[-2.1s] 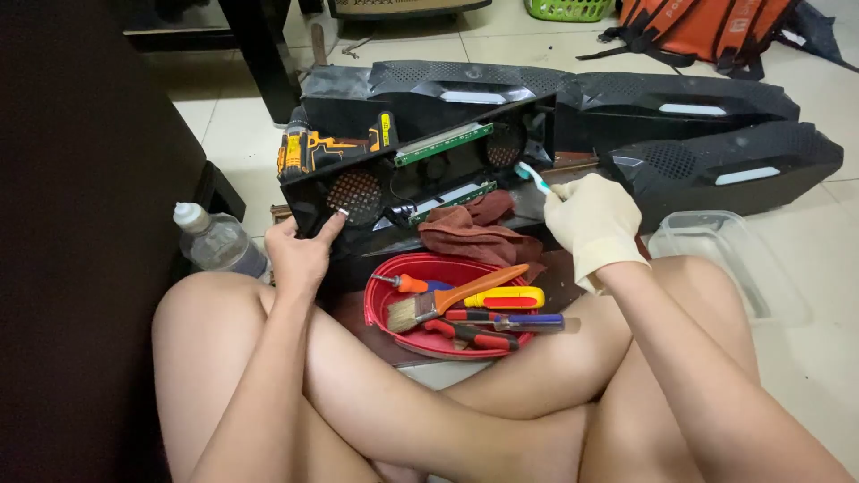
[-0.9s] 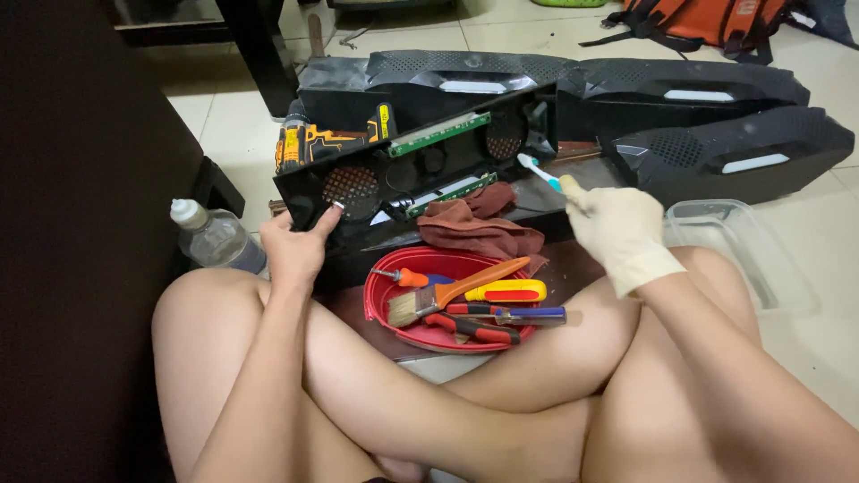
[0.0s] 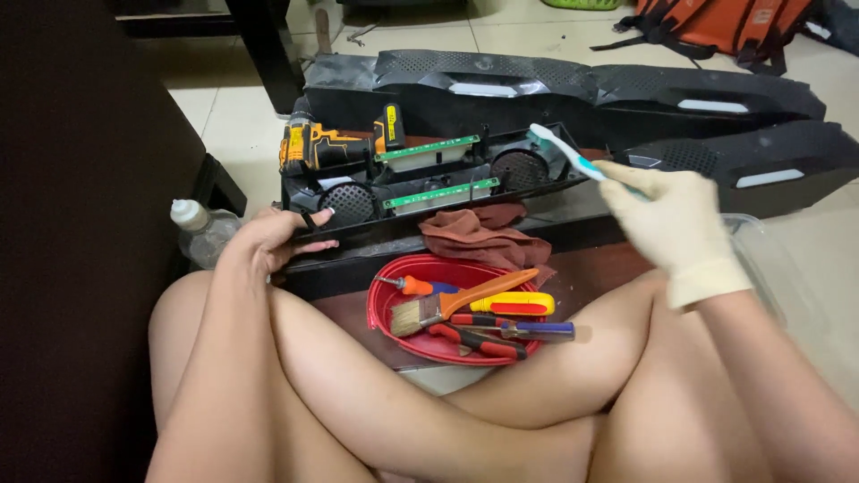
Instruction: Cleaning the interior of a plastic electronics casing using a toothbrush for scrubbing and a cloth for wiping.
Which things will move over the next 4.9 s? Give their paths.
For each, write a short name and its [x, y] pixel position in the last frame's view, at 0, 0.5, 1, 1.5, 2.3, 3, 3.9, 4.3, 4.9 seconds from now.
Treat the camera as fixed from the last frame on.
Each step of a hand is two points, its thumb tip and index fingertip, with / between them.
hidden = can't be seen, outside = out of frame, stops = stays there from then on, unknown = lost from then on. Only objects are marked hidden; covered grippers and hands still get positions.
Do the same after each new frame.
white and teal toothbrush: [582, 164] [510, 161] [509, 158] [509, 158] [520, 160] [509, 161] [511, 161] [530, 159] [524, 161]
left hand: [323, 215]/[321, 214] [333, 217]/[319, 232] stops
right hand: [613, 191]/[611, 169] [515, 177]/[522, 174] [531, 174]/[532, 174] [527, 173]/[525, 171] [536, 173]/[537, 167] [522, 182]/[522, 175] [527, 181]/[526, 175] [536, 177]/[536, 176] [526, 179]/[527, 177]

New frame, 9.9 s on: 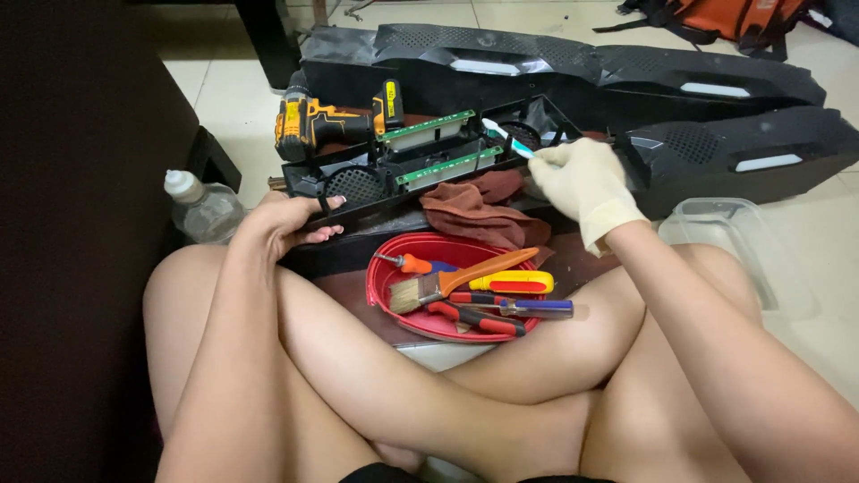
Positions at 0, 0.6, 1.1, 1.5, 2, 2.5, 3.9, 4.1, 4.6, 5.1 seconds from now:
white and teal toothbrush: [519, 148] [534, 158] [529, 147] [531, 144] [522, 150] [521, 143] [524, 146] [529, 139] [522, 147] [521, 148]
right hand: [540, 164]/[541, 159] [554, 173]/[554, 161] [550, 162]/[550, 145] [550, 162]/[550, 146] [539, 167]/[539, 151] [535, 160]/[535, 143] [541, 164]/[542, 151] [546, 158]/[545, 144] [541, 166]/[541, 152] [538, 168]/[541, 153]

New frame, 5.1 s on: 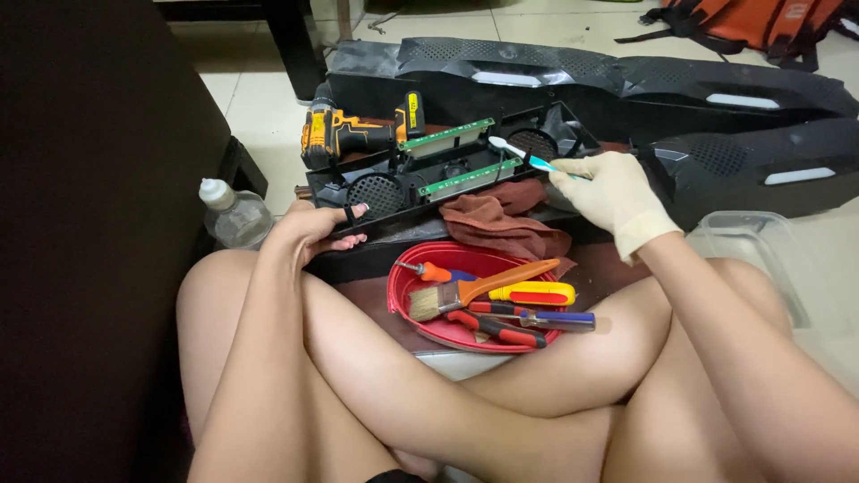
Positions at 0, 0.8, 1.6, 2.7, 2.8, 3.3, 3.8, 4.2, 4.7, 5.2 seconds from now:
white and teal toothbrush: [538, 162] [548, 160] [544, 147] [566, 144] [545, 153] [570, 122] [552, 140] [542, 149] [571, 143] [570, 153]
right hand: [555, 182]/[557, 167] [572, 173]/[574, 159] [559, 160]/[560, 156] [579, 162]/[577, 160] [567, 167]/[567, 162] [576, 144]/[577, 136] [560, 164]/[565, 153] [559, 167]/[565, 157] [579, 161]/[586, 157] [583, 164]/[587, 167]

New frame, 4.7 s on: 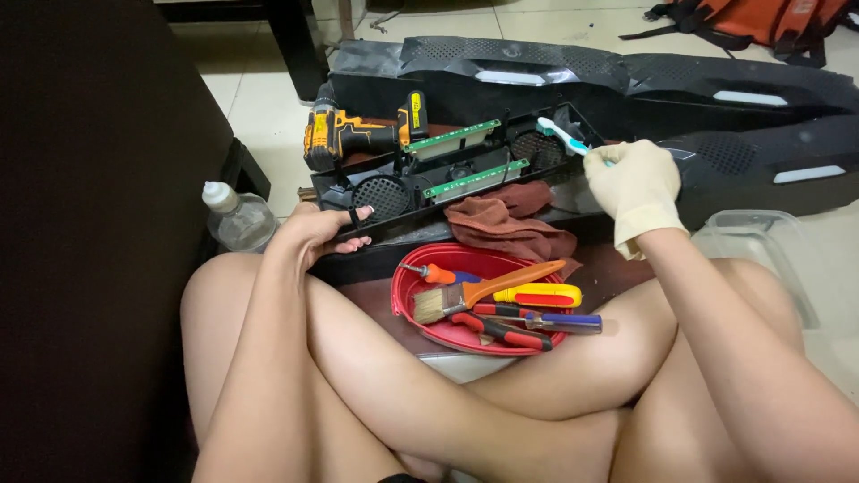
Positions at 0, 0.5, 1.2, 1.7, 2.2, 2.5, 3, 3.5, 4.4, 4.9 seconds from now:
white and teal toothbrush: [576, 145] [575, 155] [580, 154] [633, 139] [598, 139] [608, 158] [601, 150] [592, 147] [604, 135] [614, 112]
right hand: [584, 163]/[591, 159] [588, 166]/[591, 170] [591, 164]/[596, 169] [659, 150]/[667, 147] [616, 153]/[619, 151] [628, 171]/[633, 170] [627, 163]/[628, 163] [611, 158]/[616, 159] [622, 148]/[627, 148] [633, 133]/[636, 127]

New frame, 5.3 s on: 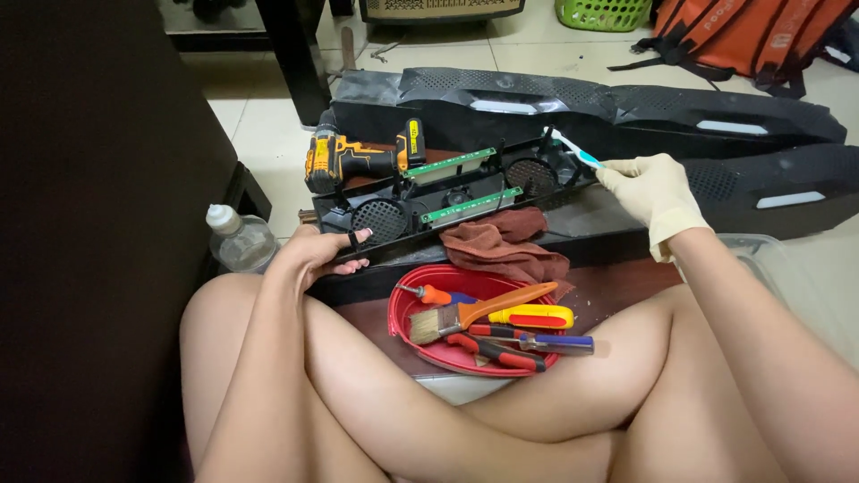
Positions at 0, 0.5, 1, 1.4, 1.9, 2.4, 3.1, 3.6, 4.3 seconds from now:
white and teal toothbrush: [588, 158] [595, 165] [593, 169] [595, 165] [587, 163] [587, 171] [600, 166] [605, 171] [591, 165]
right hand: [602, 178]/[606, 172] [608, 182]/[614, 178] [605, 186]/[608, 185] [613, 179]/[615, 177] [601, 180]/[609, 181] [600, 185]/[608, 187] [617, 181]/[624, 178] [625, 181]/[629, 181] [603, 183]/[608, 178]

